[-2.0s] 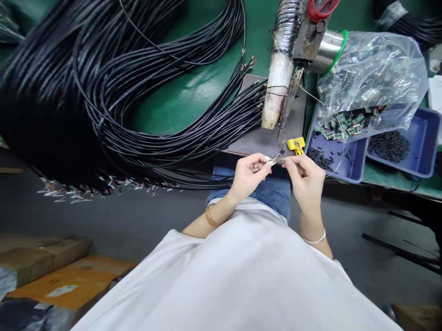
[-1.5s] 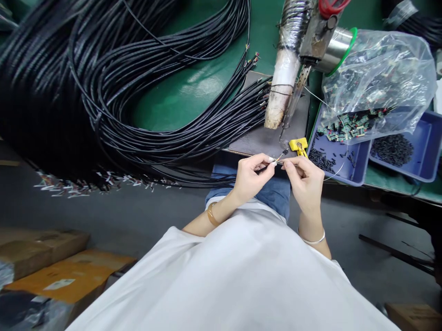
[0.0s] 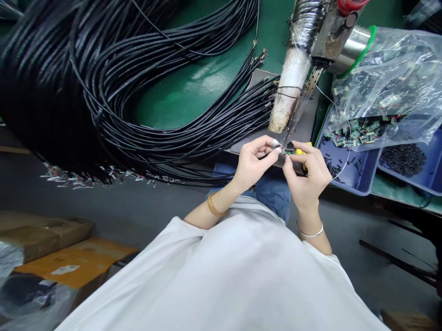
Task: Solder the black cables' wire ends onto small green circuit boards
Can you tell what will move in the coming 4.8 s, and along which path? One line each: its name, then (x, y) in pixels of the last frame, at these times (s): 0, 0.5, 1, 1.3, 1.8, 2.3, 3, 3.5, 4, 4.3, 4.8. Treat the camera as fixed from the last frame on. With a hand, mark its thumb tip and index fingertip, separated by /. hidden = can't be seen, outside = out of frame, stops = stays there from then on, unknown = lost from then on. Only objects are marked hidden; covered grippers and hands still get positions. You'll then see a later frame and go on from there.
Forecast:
black cable with stripped wire ends: (265, 154) (267, 163) (261, 160) (261, 160) (266, 155) (264, 154) (266, 158) (266, 186) (222, 183) (222, 183) hidden
small green circuit board: (289, 151) (287, 159) (285, 157) (285, 156) (287, 149) (289, 144) (286, 151) (282, 191) (242, 184) (242, 184) hidden
black cable with stripped wire ends: hidden hidden hidden hidden hidden hidden hidden hidden hidden (248, 131) (263, 148)
thin silver solder wire: (349, 140) (349, 135) (349, 135) (350, 137) (345, 126) (347, 133) (350, 139) (349, 121) (340, 112) (341, 110) (337, 113)
left hand: (282, 151)/(279, 151) (286, 163)/(275, 164) (281, 160)/(279, 159) (280, 160)/(278, 157) (282, 154)/(278, 151) (280, 152)/(279, 150) (283, 156)/(277, 154) (274, 190)/(274, 191) (252, 117)/(246, 110) (245, 133)/(247, 132) (256, 146)/(257, 139)
right hand: (289, 159)/(288, 161) (294, 161)/(293, 163) (289, 169)/(288, 170) (289, 168)/(288, 169) (302, 161)/(303, 157) (293, 156)/(291, 157) (289, 162)/(289, 164) (335, 174)/(337, 167) (340, 143)/(343, 144) (340, 146)/(345, 148) (349, 157)/(350, 161)

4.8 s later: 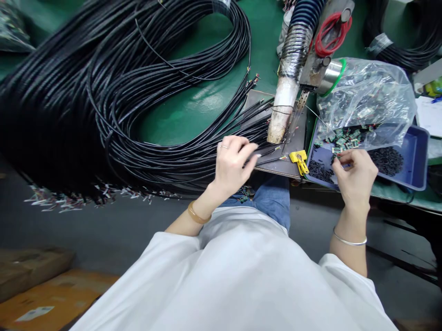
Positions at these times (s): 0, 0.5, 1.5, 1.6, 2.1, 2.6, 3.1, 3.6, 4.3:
black cable with stripped wire ends: (262, 157) (277, 174) (256, 196) (269, 201) (268, 174) (268, 179) (268, 173) (266, 178) (265, 178)
small green circuit board: (336, 154) (336, 156) (344, 161) (339, 170) (283, 176) (279, 186) (297, 167) (282, 168) (279, 167)
thin silver solder wire: (323, 124) (325, 127) (331, 133) (323, 138) (319, 130) (325, 127) (328, 142) (314, 132) (314, 132)
left hand: (256, 156)/(257, 150) (277, 174)/(276, 176) (256, 199)/(258, 198) (271, 204)/(272, 204) (289, 179)/(281, 178) (286, 181)/(277, 182) (284, 172)/(281, 178) (284, 177)/(278, 179) (284, 180)/(278, 180)
right hand: (339, 161)/(340, 165) (335, 163)/(336, 164) (349, 161)/(358, 163) (342, 169)/(353, 174) (287, 186)/(288, 187) (286, 192)/(285, 197) (295, 180)/(293, 177) (288, 175)/(286, 174) (285, 177)/(284, 175)

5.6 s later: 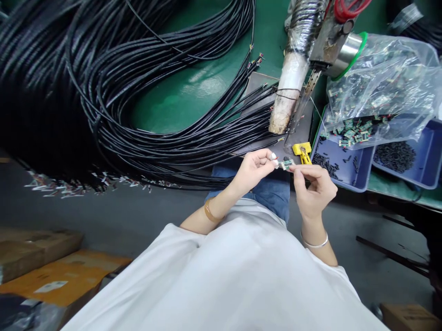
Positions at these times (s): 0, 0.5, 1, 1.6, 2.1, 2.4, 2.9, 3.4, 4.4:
black cable with stripped wire ends: (264, 164) (268, 162) (268, 154) (267, 152) (267, 152) (266, 154) (267, 153) (266, 153) (263, 165)
small green circuit board: (287, 164) (288, 154) (289, 147) (289, 143) (289, 143) (289, 144) (289, 145) (290, 142) (288, 164)
thin silver solder wire: (321, 121) (321, 121) (318, 115) (320, 108) stops
left hand: (284, 162)/(274, 164) (285, 160)/(280, 164) (285, 152)/(279, 157) (284, 149)/(280, 154) (285, 149)/(280, 154) (286, 152)/(279, 156) (283, 151)/(280, 156) (282, 152)/(281, 153) (282, 163)/(277, 167)
right hand: (294, 173)/(295, 173) (293, 168)/(294, 169) (291, 164)/(292, 168) (291, 162)/(292, 165) (289, 163)/(290, 167) (290, 162)/(291, 167) (289, 161)/(290, 164) (289, 160)/(291, 164) (305, 161)/(305, 163)

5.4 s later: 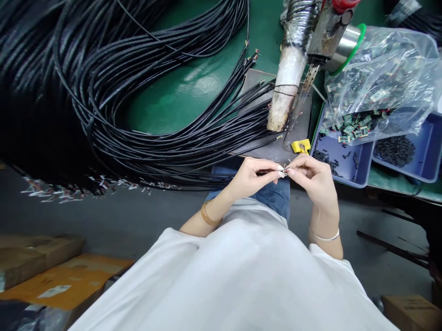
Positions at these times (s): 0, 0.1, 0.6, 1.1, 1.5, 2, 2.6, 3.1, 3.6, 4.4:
black cable with stripped wire ends: (264, 172) (263, 170) (262, 167) (263, 166) (264, 168) (264, 171) (264, 164) (266, 150) stops
small green circuit board: (286, 171) (284, 170) (282, 165) (281, 161) (282, 162) (283, 162) (285, 160) (288, 144) stops
thin silver solder wire: (321, 97) (317, 108) (324, 96) (322, 96) (322, 99) (320, 106) (322, 97) (321, 110) stops
left hand: (285, 175)/(281, 176) (282, 171)/(279, 174) (280, 167)/(277, 168) (282, 165)/(276, 167) (285, 169)/(277, 170) (284, 170)/(277, 170) (280, 164)/(276, 165) (282, 147)/(278, 153) (286, 142)/(278, 151) (283, 147)/(278, 152)
right hand: (285, 170)/(285, 171) (286, 167)/(286, 168) (285, 174)/(280, 160) (288, 173)/(281, 162) (287, 169)/(285, 160) (286, 167)/(287, 168) (313, 158)/(315, 148) (291, 158)/(292, 159) stops

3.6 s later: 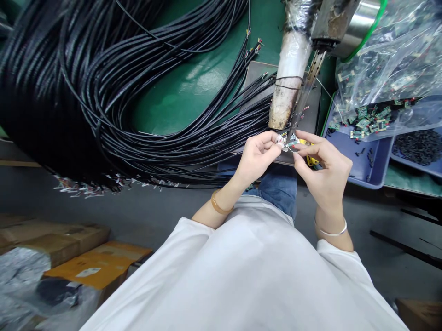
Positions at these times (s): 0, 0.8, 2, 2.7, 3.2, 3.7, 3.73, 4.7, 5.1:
left hand: (289, 141)/(281, 149) (287, 145)/(281, 151) (289, 143)/(282, 150) (286, 146)/(284, 147) (285, 148)/(282, 148) (284, 147)/(281, 149) (284, 148)/(281, 149) (287, 148)/(283, 149) (286, 151)/(281, 153)

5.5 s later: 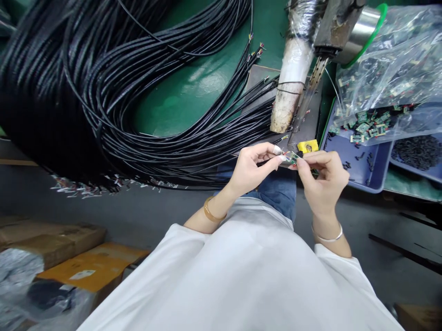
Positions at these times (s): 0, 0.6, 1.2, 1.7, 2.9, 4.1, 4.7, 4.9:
black cable with stripped wire ends: (264, 161) (266, 168) (269, 165) (267, 163) (270, 152) (264, 170) stops
small green circuit board: (292, 158) (291, 166) (288, 165) (287, 159) (294, 147) (288, 163) stops
left hand: (289, 160)/(282, 157) (292, 169)/(283, 168) (288, 165)/(281, 167) (285, 162)/(278, 163) (292, 146)/(283, 153) (288, 170)/(281, 167) stops
right hand: (297, 161)/(303, 163) (296, 169)/(291, 159) (296, 165)/(293, 163) (301, 163)/(302, 164) (296, 157)/(294, 161) (299, 170)/(293, 159) (295, 171)/(288, 162) (295, 174)/(288, 163)

